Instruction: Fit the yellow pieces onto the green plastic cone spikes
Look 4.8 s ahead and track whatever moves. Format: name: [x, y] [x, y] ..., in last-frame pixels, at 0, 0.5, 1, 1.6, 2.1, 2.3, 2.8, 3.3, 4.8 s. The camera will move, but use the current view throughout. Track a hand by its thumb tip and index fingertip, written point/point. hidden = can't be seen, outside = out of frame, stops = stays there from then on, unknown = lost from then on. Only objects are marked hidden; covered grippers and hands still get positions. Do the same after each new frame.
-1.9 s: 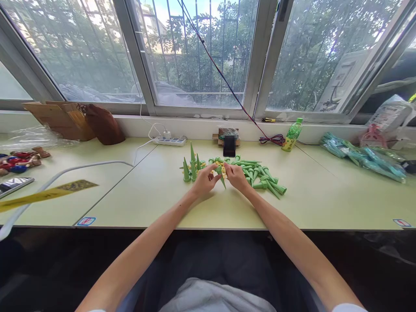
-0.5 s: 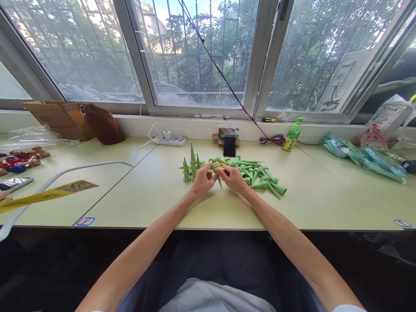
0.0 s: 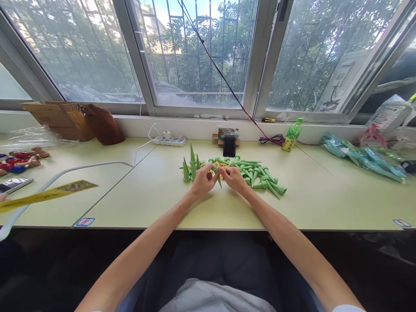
green plastic cone spike: [218, 176] [218, 176] [219, 176] [219, 175] [220, 175] [220, 175] [219, 173] [220, 168] [221, 169]
left hand: [221, 175]/[217, 172] [220, 175]/[218, 172] [220, 175]/[219, 173] [220, 174]/[219, 171] [221, 175]/[220, 173] [220, 175]/[220, 173] [219, 168]/[217, 163] [217, 163]/[219, 184] [221, 174]/[224, 170]
right hand: [218, 167]/[227, 178] [219, 165]/[230, 178] [220, 164]/[231, 179] [222, 162]/[226, 181] stops

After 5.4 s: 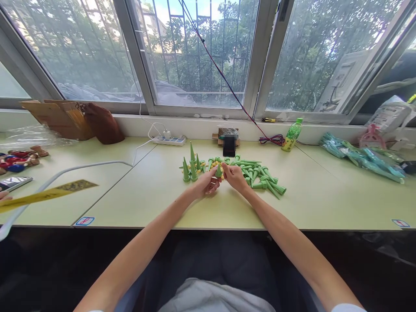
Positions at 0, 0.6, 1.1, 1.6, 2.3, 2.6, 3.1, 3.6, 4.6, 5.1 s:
left hand: [219, 165]/[220, 181] [221, 168]/[215, 178] [225, 175]/[218, 172] [223, 176]/[220, 171] [216, 161]/[218, 183] [219, 165]/[222, 181] [226, 177]/[223, 184] [223, 180]/[221, 181] [225, 174]/[220, 180] [226, 178]/[217, 178]

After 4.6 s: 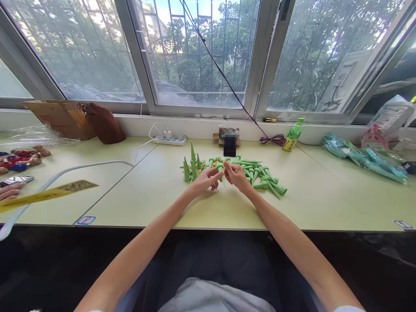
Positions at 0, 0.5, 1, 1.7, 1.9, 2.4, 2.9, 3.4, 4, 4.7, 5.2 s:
left hand: [225, 174]/[220, 180] [226, 178]/[217, 177] [222, 175]/[221, 171] [221, 166]/[221, 176] [221, 168]/[222, 175] [226, 177]/[218, 180] [224, 172]/[219, 179] [219, 164]/[220, 185] [225, 173]/[220, 182] [225, 177]/[218, 177] [221, 174]/[223, 171]

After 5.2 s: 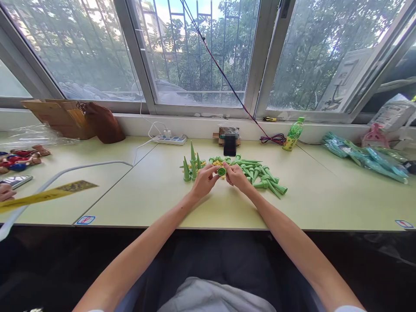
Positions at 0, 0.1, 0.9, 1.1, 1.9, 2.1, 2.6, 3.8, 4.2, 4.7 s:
left hand: [221, 174]/[223, 170] [221, 172]/[221, 164] [221, 168]/[217, 177] [225, 172]/[220, 175] [217, 166]/[217, 164] [213, 166]/[217, 163] [220, 164]/[219, 185] [227, 177]/[220, 179] stops

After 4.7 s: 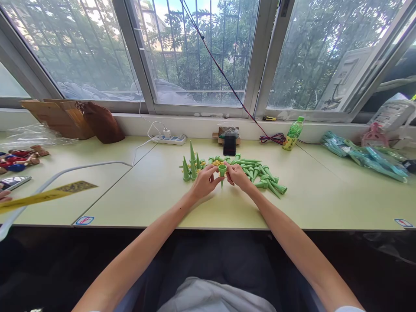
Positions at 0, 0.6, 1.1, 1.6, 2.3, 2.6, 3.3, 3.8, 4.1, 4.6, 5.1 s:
left hand: [225, 177]/[220, 177] [221, 178]/[223, 174] [218, 177]/[220, 180] [220, 169]/[217, 176] [224, 171]/[220, 179] [225, 176]/[218, 181] [223, 179]/[224, 176] [222, 174]/[219, 165] [222, 166]/[221, 178] [227, 177]/[217, 179] [224, 177]/[224, 176]

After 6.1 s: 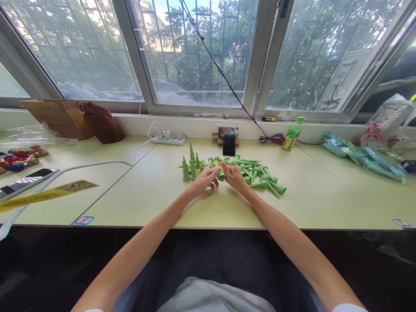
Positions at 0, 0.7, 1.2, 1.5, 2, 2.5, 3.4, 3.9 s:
left hand: [223, 169]/[221, 179] [225, 175]/[221, 176] [224, 176]/[222, 174] [220, 176]/[225, 172] [222, 174]/[227, 170] [222, 174]/[222, 174] [222, 169]/[220, 177] [222, 171]/[220, 179]
right hand: [222, 162]/[226, 178] [223, 162]/[230, 175] [223, 162]/[231, 177] [221, 165]/[230, 176] [221, 170]/[228, 174] [220, 169]/[229, 176] [220, 164]/[229, 177] [216, 171]/[228, 180]

